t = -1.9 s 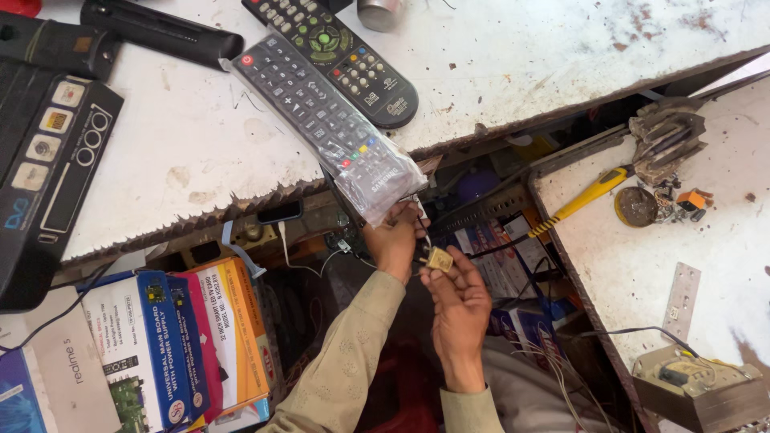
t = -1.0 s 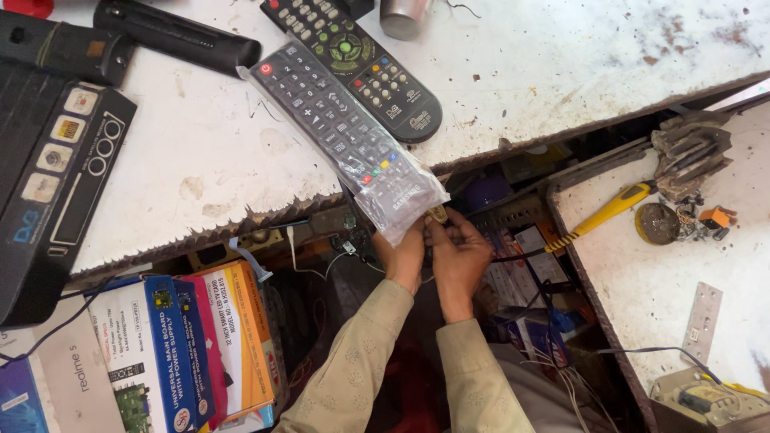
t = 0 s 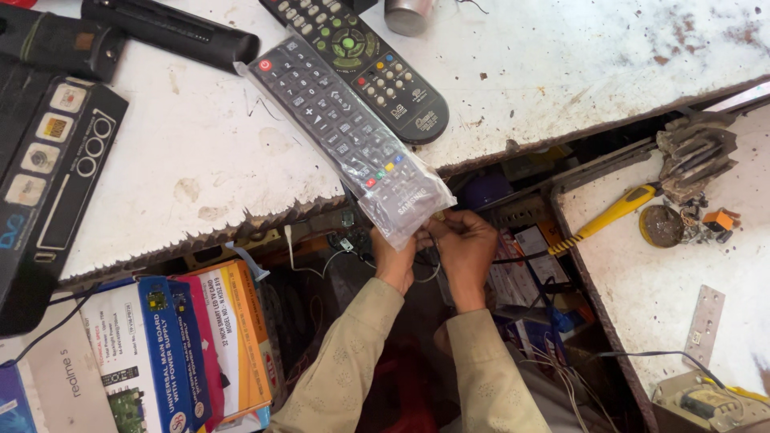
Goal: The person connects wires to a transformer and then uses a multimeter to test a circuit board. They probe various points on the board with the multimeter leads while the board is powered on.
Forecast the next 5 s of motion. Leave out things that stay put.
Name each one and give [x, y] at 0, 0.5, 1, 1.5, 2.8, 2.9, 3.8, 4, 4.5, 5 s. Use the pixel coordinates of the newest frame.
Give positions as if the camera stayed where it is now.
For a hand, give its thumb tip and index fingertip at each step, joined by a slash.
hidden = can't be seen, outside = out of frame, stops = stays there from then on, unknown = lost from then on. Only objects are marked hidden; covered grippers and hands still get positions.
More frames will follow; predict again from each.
thin red wire: hidden hidden hidden hidden hidden hidden hidden hidden [584, 429] [566, 419]
left hand: [415, 215]/[422, 211] [414, 213]/[420, 211] [423, 214]/[422, 204] [416, 211]/[413, 205] [419, 221]/[411, 207] [420, 222]/[411, 208] [397, 237]/[394, 219] [409, 283]/[406, 270] [514, 338]/[523, 337] [520, 349]/[533, 364]
right hand: [430, 219]/[435, 217] [429, 217]/[437, 217] [434, 224]/[446, 219] [431, 218]/[437, 217] [437, 220]/[435, 222] [433, 217]/[439, 224] [425, 281]/[433, 273] [436, 338]/[438, 334] [543, 379]/[560, 379] [545, 373]/[531, 357]

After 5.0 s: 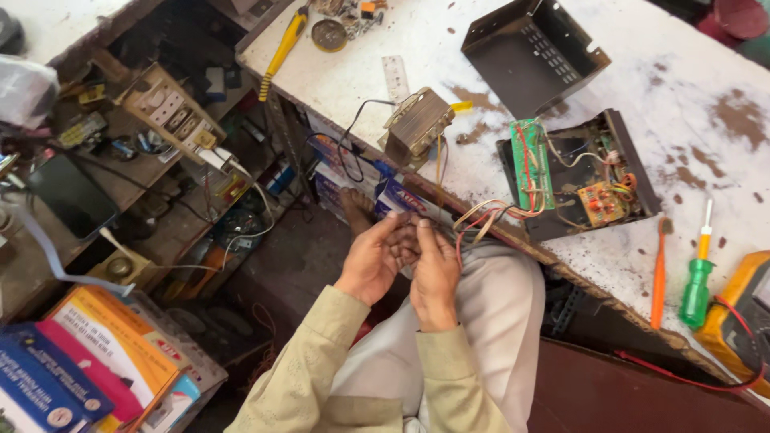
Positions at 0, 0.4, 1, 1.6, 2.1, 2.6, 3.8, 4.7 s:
yellow transformer wire: [440, 168] [440, 168] [440, 168] [437, 195] [450, 174] [450, 174] [466, 181] [439, 209]
thin red wire: [460, 244] [462, 241] [455, 243] [445, 251] [447, 234] [451, 232] [477, 213] [453, 247]
thin black wire: hidden hidden hidden hidden hidden [476, 220] [502, 205] hidden
left hand: [391, 216]/[411, 221] [404, 224]/[403, 220] [435, 213]/[433, 207] [419, 234]/[421, 222] [395, 232]/[394, 230] [401, 197]/[410, 195] [436, 219]/[436, 213] [424, 242]/[425, 213]
right hand: [424, 223]/[412, 220] [429, 232]/[410, 236] [407, 245]/[404, 262] [433, 283]/[446, 257] [436, 265]/[430, 251] [444, 267]/[444, 252] [458, 230]/[464, 219] [506, 262]/[510, 257]

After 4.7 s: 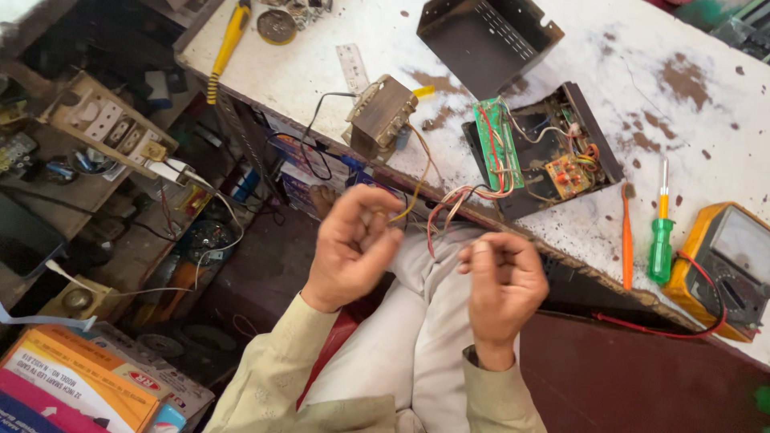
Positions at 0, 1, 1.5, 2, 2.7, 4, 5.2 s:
yellow transformer wire: [413, 198] [405, 211] [402, 189] [398, 183] [407, 184] [404, 183] [400, 196]
thin red wire: [431, 235] [433, 216] [439, 293] [464, 290] [424, 282] [415, 268] [429, 253]
left hand: [401, 233]/[399, 204] [412, 277]/[425, 269] [408, 241]/[410, 240] [413, 243]/[420, 237] [422, 237]/[437, 230] [427, 248]/[424, 249] [410, 265]/[419, 258]
right hand: [484, 243]/[487, 238] [421, 280]/[422, 267] [479, 336]/[478, 319] [544, 312]/[559, 281] [447, 261]/[464, 247] [444, 259]/[435, 239] [431, 260]/[430, 261]

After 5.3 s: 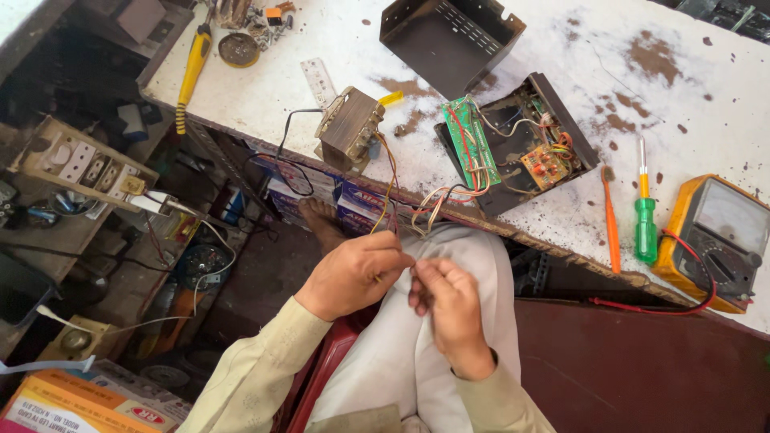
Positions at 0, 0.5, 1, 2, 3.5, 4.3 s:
yellow transformer wire: [385, 204] [392, 181] [402, 187] [389, 165] [401, 157] [396, 197]
thin red wire: [415, 261] [418, 216] [412, 240] [438, 241] stops
thin black wire: [455, 189] [399, 262] [407, 239] [425, 187] [416, 205] [400, 242]
left hand: [399, 272]/[408, 266] [369, 258]/[379, 228] [363, 224]/[372, 198] [403, 208]/[394, 196] [413, 202]/[415, 192] [351, 218]/[362, 204]
right hand: [421, 262]/[411, 271] [416, 264]/[417, 261] [426, 199]/[429, 185] [465, 183]/[462, 178] [435, 213]/[439, 200] [423, 270]/[422, 251]

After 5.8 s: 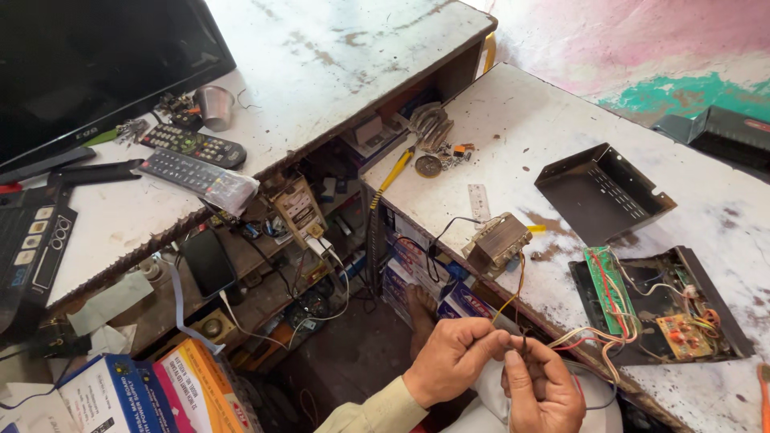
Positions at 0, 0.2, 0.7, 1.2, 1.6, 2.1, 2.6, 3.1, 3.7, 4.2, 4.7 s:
yellow transformer wire: [510, 301] [511, 299] [514, 296] [510, 300] [515, 301] [514, 301] [515, 299] [516, 297] [505, 298] [503, 298] [483, 303]
thin black wire: [525, 344] [528, 340] [528, 339] [494, 341] [503, 339] [504, 336] [512, 369] [509, 378] [509, 348] [503, 354] [489, 330]
left hand: [504, 337]/[499, 349] [509, 335]/[507, 344] [506, 334]/[502, 328] [489, 318]/[490, 318] [490, 331]/[497, 327] [488, 331]/[494, 329] [477, 336]/[481, 334] [519, 345]/[516, 338] [494, 355]/[503, 348] [488, 359]/[495, 353] [456, 318]/[453, 313]
right hand: [512, 357]/[517, 342] [515, 353]/[520, 338] [519, 345]/[518, 339] [511, 358]/[511, 350] [490, 348]/[492, 350] [486, 349]/[486, 351] [505, 363]/[506, 329] [535, 351]/[536, 329] [506, 358]/[506, 347] [508, 360]/[506, 363] [505, 359]/[494, 357]

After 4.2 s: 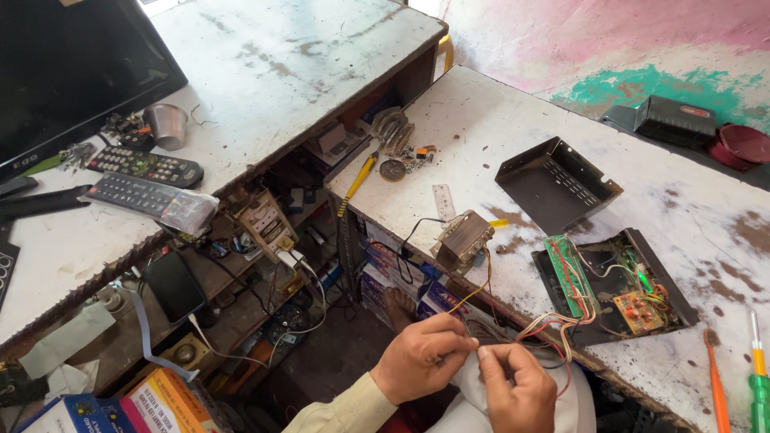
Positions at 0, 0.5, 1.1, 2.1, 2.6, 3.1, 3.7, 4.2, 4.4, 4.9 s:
open black chassis with circuit boards: [611, 286] [611, 286] [611, 286] [608, 319] [608, 317] [589, 328] [598, 328] [598, 332] stops
yellow transformer wire: [473, 293] [455, 300] [448, 287] [448, 287] [448, 287] [448, 287] [448, 287] [448, 287] [448, 287] hidden
thin black wire: [478, 348] [461, 326] [523, 323] [523, 323] [523, 323] [523, 323] [523, 323] [523, 323] hidden hidden
left hand: [467, 354]/[473, 348] [433, 317]/[430, 312] [422, 347]/[419, 333] [540, 320]/[519, 279] [507, 304]/[502, 284] [515, 302]/[513, 280] [555, 349]/[529, 282] [537, 353]/[537, 291] [537, 345]/[540, 297] [537, 336]/[540, 295]
right hand: [487, 353]/[486, 356] [482, 352]/[473, 351] [680, 308]/[695, 293] [611, 374]/[645, 372] [565, 369]/[626, 367] [606, 387]/[634, 383] [627, 399]/[656, 397] [643, 408]/[671, 408] [654, 409]/[675, 409] outside

